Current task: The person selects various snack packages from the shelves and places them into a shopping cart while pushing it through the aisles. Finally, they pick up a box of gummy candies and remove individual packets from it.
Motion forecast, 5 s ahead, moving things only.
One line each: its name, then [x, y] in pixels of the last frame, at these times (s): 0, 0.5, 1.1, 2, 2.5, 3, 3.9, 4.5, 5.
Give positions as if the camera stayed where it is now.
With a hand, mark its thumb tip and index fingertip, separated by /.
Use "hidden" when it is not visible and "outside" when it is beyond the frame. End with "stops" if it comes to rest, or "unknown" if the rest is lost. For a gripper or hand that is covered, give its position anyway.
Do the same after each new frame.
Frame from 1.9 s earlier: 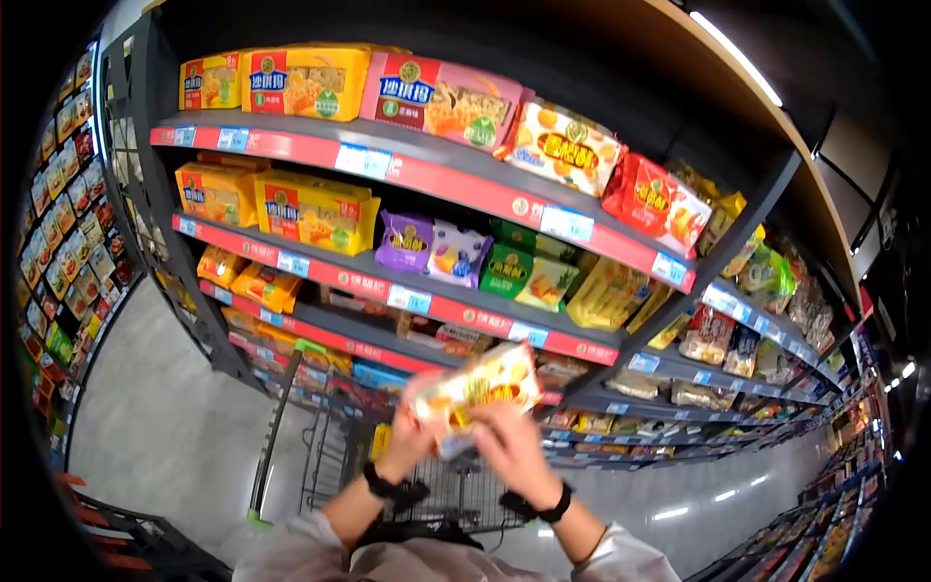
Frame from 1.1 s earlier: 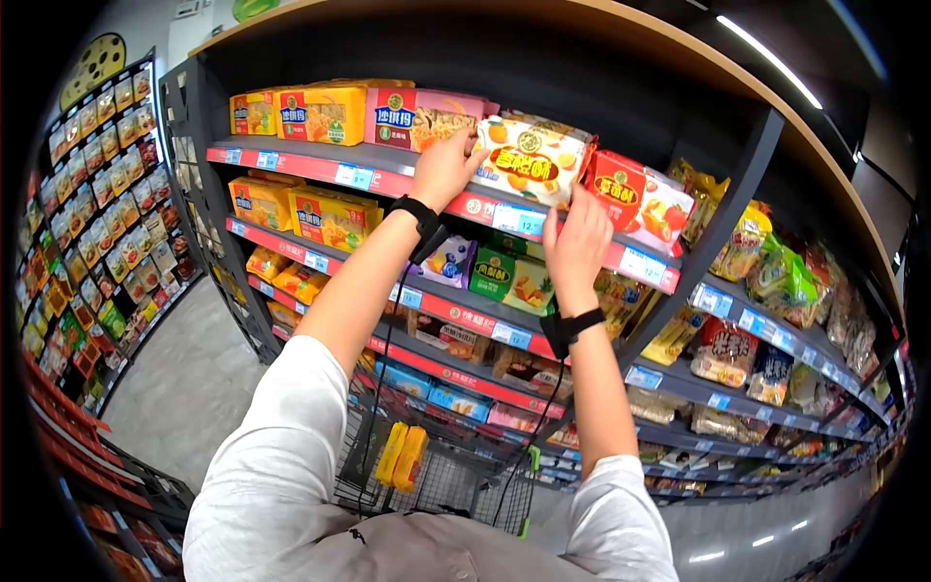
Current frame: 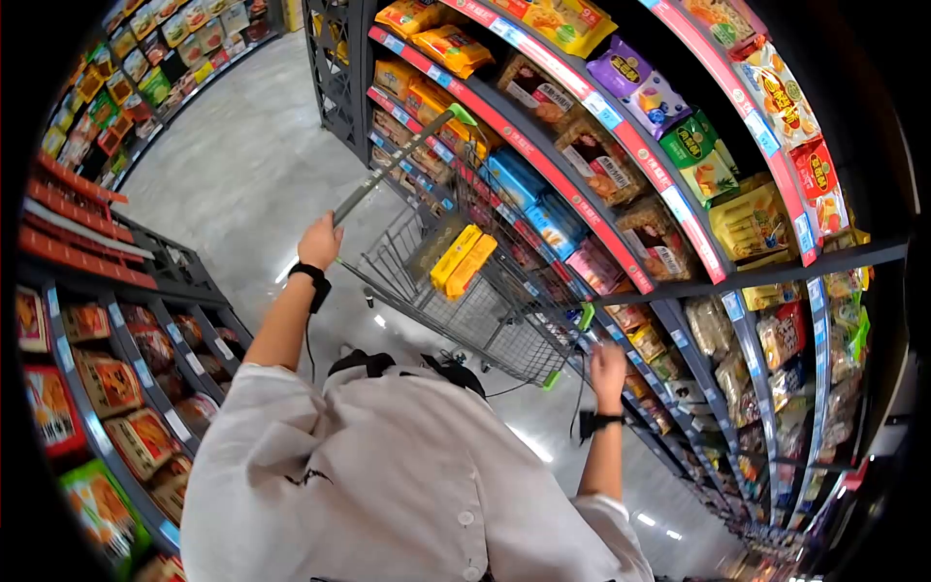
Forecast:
large yellow sachima pack: [470, 266] [470, 266] [470, 266] [406, 232] [423, 257] [360, 200] [386, 64] outside outside
shopping cart with green corners: [465, 291] [459, 270] [413, 236] [402, 214] [388, 213] [368, 190] stops
left hand: [342, 225]/[330, 213] [326, 220]/[316, 222] [301, 172]/[289, 170] [292, 133]/[286, 136] [282, 136]/[284, 126] [277, 112]/[316, 96] [324, 15]/[347, 21] outside outside
right hand: [599, 350]/[598, 348] [571, 480]/[568, 478] [478, 262]/[474, 263] [404, 227]/[405, 237] [428, 242]/[421, 254] [349, 128]/[330, 141] [410, 54]/[432, 61] outside outside

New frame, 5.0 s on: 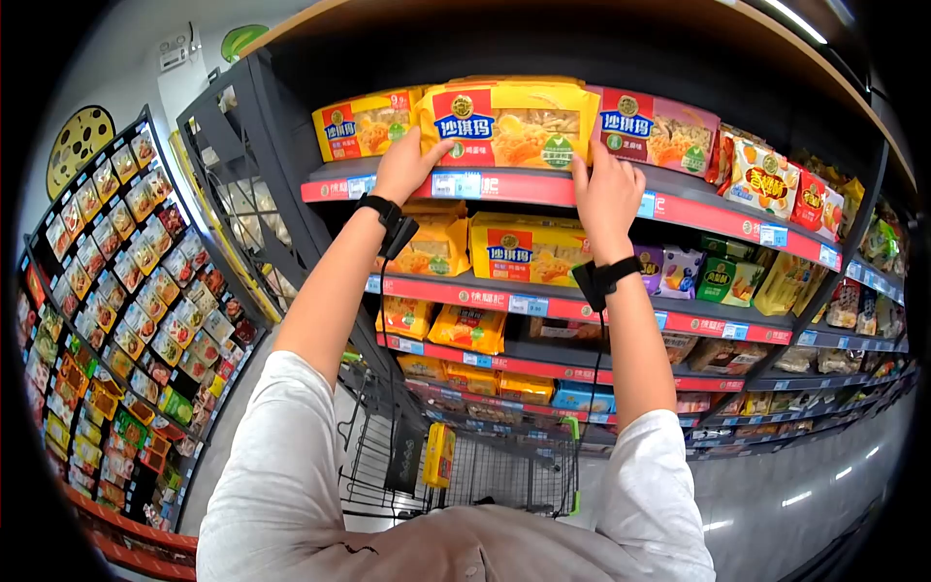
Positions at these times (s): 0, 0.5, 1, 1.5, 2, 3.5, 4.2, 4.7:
small yellow sachima pack: [438, 455] [438, 455] [438, 455] [432, 451] [459, 473] [298, 418] [297, 109] [329, 134]
left hand: [453, 139]/[425, 141] [392, 263]/[384, 241] [335, 461]/[309, 432] [335, 464]/[319, 434] [335, 463]/[319, 440] [264, 432]/[250, 380] [283, 235]/[269, 181] [324, 190]/[309, 145]
right hand: [578, 156]/[593, 145] [585, 178]/[592, 154] [436, 448]/[435, 449] [427, 469]/[435, 473] [464, 470]/[466, 476] [331, 424]/[311, 387] [312, 136]/[316, 94] [347, 123]/[340, 95]

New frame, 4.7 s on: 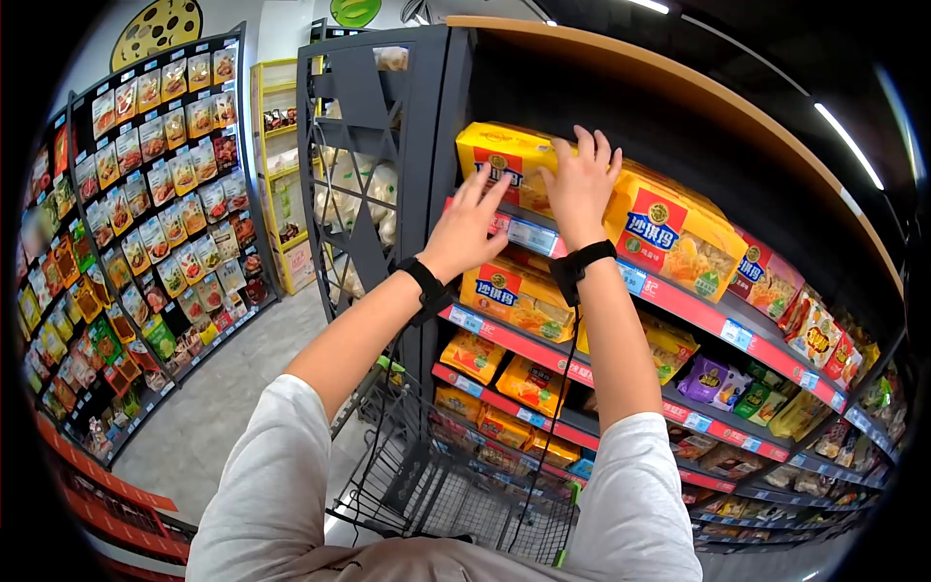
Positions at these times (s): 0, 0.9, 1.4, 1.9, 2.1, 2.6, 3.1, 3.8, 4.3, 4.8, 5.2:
small yellow sachima pack: [516, 164] [532, 180] [532, 180] [532, 180] [532, 180] [532, 180] hidden hidden hidden hidden hidden
shopping cart with green corners: [454, 495] [454, 495] [454, 495] [454, 495] [454, 495] [473, 489] [478, 505] [365, 511] [329, 492] [295, 421] [248, 367]
left hand: [502, 225]/[509, 171] [422, 323]/[425, 287] [233, 506]/[232, 500] [208, 520]/[210, 516] [213, 513]/[217, 512] [193, 408]/[197, 409] [180, 368]/[184, 371] [182, 297]/[185, 300] [219, 262]/[221, 266] [259, 240]/[262, 244] [230, 256]/[233, 256]
right hand: [549, 168]/[557, 136] [552, 216]/[558, 217] [555, 240]/[555, 233] [313, 458]/[312, 455] [315, 451]/[318, 451] [336, 436]/[343, 441] [342, 461]/[346, 466] [231, 443]/[235, 454] [208, 415]/[210, 425] [225, 328]/[225, 335] [198, 298]/[198, 305]

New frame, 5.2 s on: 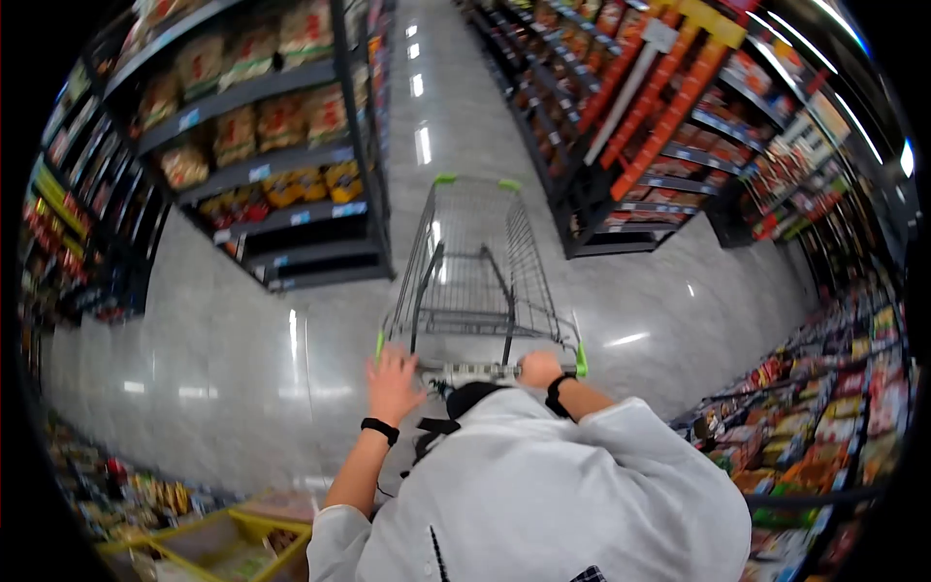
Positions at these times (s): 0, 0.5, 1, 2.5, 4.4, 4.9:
shopping cart with green corners: [474, 276] [495, 324] [513, 316] [505, 311] hidden hidden
left hand: [418, 387]/[414, 366] [458, 455]/[444, 447] [481, 438]/[466, 433] [475, 410]/[472, 407] [186, 425]/[190, 428] [109, 388]/[113, 388]
right hand: [519, 373]/[522, 366] [553, 439]/[554, 432] [585, 410]/[581, 406] [587, 385]/[586, 380] [212, 296]/[217, 299] [149, 302]/[153, 305]

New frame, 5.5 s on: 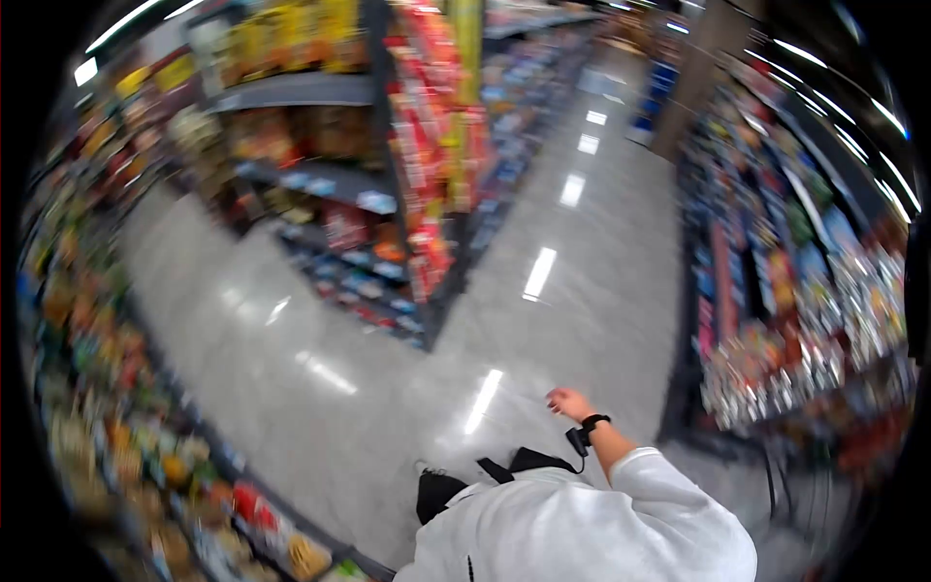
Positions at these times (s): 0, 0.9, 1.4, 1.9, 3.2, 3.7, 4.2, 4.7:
left hand: [413, 548]/[418, 551] [650, 493]/[656, 490] [690, 454]/[693, 453] unknown

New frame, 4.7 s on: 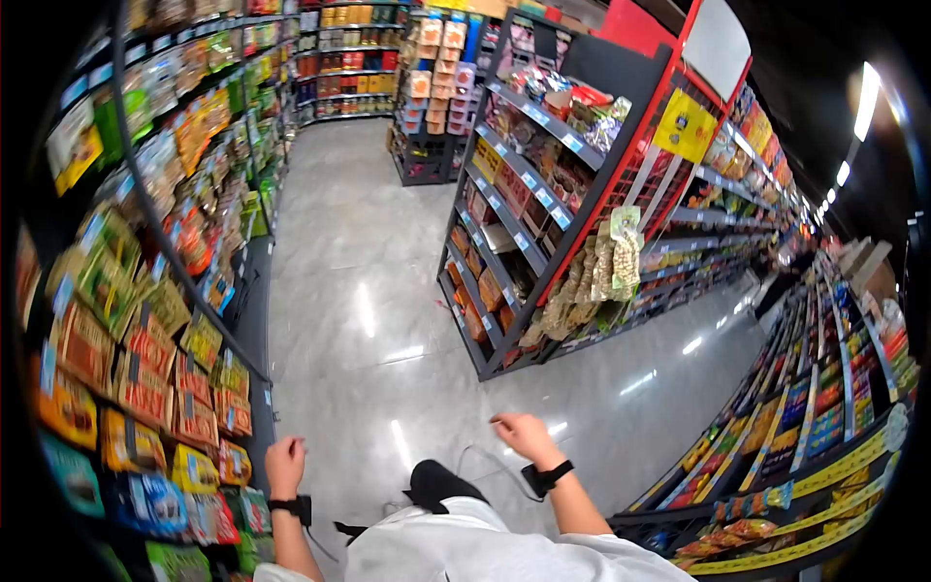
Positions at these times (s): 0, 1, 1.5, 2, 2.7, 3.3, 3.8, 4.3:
box of red gummy candy packets: hidden [567, 181] [569, 177] [542, 171] hidden hidden hidden hidden
left hand: [297, 442]/[299, 441] [400, 196]/[403, 199] [465, 178]/[467, 184] [525, 168]/[540, 182] unknown
right hand: [496, 425]/[493, 419] [556, 192]/[563, 187] [560, 180]/[564, 182] [521, 174]/[523, 175] [517, 207]/[534, 196] [526, 225]/[539, 219] [507, 218]/[517, 218] [529, 219]/[535, 220]

